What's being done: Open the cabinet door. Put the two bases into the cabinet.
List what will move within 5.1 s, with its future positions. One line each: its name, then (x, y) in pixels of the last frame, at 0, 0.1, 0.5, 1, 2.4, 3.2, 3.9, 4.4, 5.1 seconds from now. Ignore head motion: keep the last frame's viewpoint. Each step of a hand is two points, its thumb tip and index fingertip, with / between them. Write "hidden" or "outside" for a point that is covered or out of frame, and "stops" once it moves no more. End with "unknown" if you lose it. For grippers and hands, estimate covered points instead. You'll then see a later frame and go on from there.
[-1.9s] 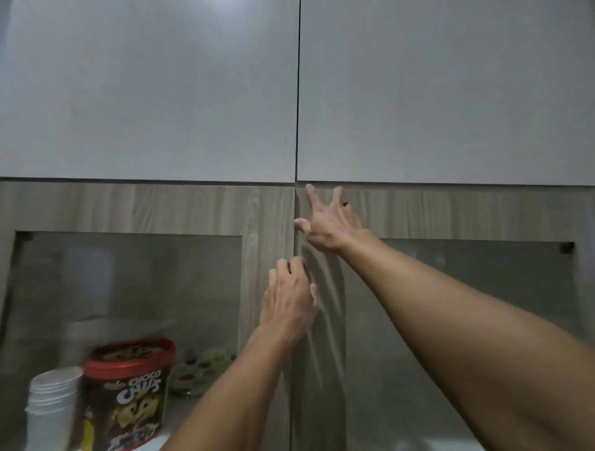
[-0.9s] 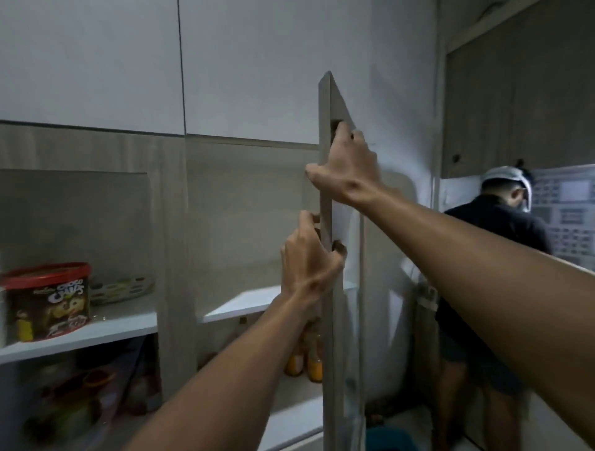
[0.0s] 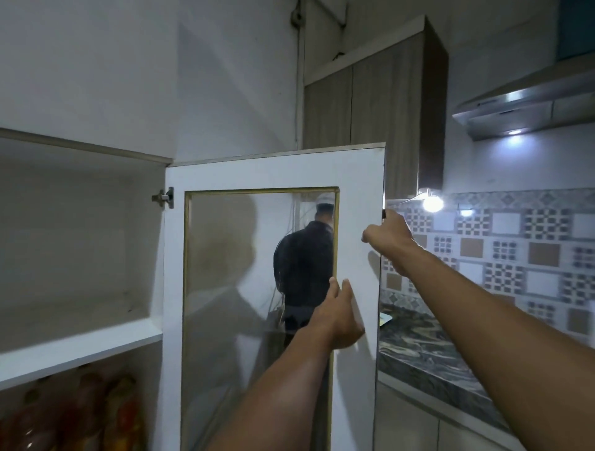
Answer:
wood-framed glass cabinet door: (263, 339) (262, 343) (221, 292) stops
round black kettle base: hidden hidden hidden hidden hidden hidden (51, 328) (72, 311) (63, 315)
left hand: (363, 326)/(345, 274) (363, 329)/(347, 274) (218, 342)/(212, 287) unknown
right hand: (366, 235)/(368, 222) (364, 234)/(370, 221) (245, 245)/(253, 211) outside unknown

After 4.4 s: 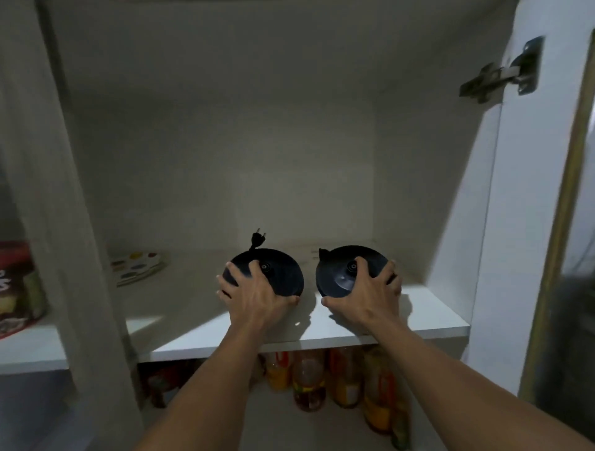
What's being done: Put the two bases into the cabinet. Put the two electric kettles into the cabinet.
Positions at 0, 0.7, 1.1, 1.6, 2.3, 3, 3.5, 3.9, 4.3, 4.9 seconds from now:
round black kettle base: (355, 272) (333, 266) (330, 278) stops
steel electric kettle with black handle: hidden hidden hidden hidden hidden hidden hidden outside (233, 270) (259, 231)
steel electric kettle with black handle: hidden hidden hidden hidden hidden hidden hidden outside (394, 265) (340, 227)
left hand: (298, 293)/(255, 261) (297, 281)/(257, 262) (263, 293)/(231, 272) unknown
right hand: (322, 297)/(358, 257) (308, 280)/(342, 255) (288, 290)/(312, 256) outside unknown

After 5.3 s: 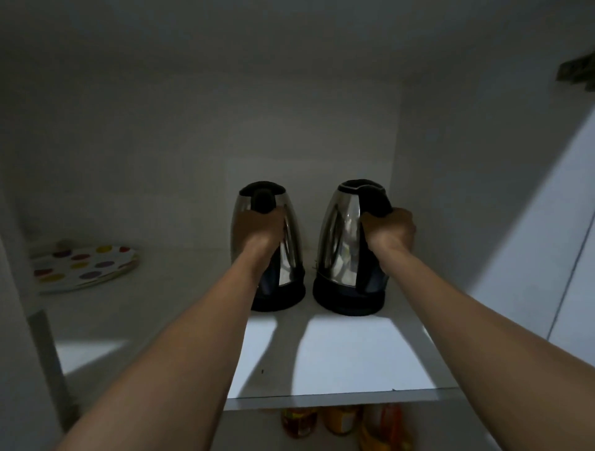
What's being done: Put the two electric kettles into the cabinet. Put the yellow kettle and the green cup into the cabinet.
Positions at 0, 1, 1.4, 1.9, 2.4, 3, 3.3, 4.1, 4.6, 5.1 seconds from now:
round black kettle base: (276, 301) (287, 291) (296, 272) stops
round black kettle base: (349, 303) (354, 291) (353, 272) stops
steel electric kettle with black handle: (267, 244) (279, 237) (292, 224) stops
steel electric kettle with black handle: (353, 242) (361, 237) (359, 226) stops
left hand: (279, 208)/(281, 225) (291, 271)/(280, 270) (306, 256)/(293, 252) (304, 261)/(287, 255) (291, 275)/(278, 250) unknown
right hand: (364, 214)/(367, 223) (354, 278)/(376, 272) (353, 260)/(376, 249) (351, 264)/(379, 259) (353, 282)/(365, 262) unknown

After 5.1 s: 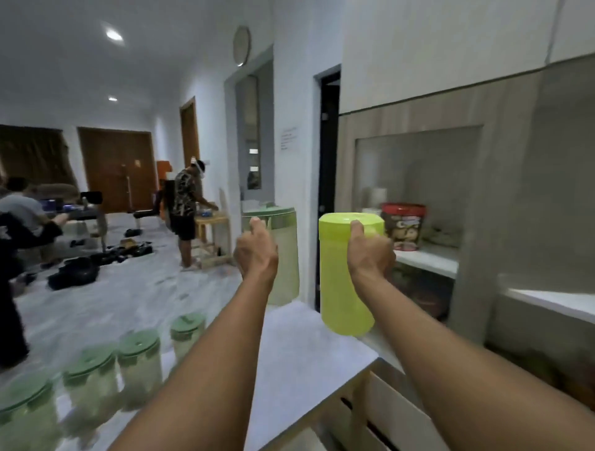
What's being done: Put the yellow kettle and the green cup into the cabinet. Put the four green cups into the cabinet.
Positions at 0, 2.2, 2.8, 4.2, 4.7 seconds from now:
yellow plastic pitcher: (351, 272) outside outside stops
translucent green lidded cup: (272, 253) (540, 220) stops
translucent green lidded cup: (26, 409) (26, 409) (26, 409) (26, 409) (9, 400)
left hand: (252, 217)/(273, 239) (539, 210)/(522, 224) (563, 224)/(536, 213) (27, 406)/outside (28, 405)/(23, 418)
right hand: (359, 218)/(356, 241) outside outside (80, 384)/(100, 379) (80, 387)/(89, 390)

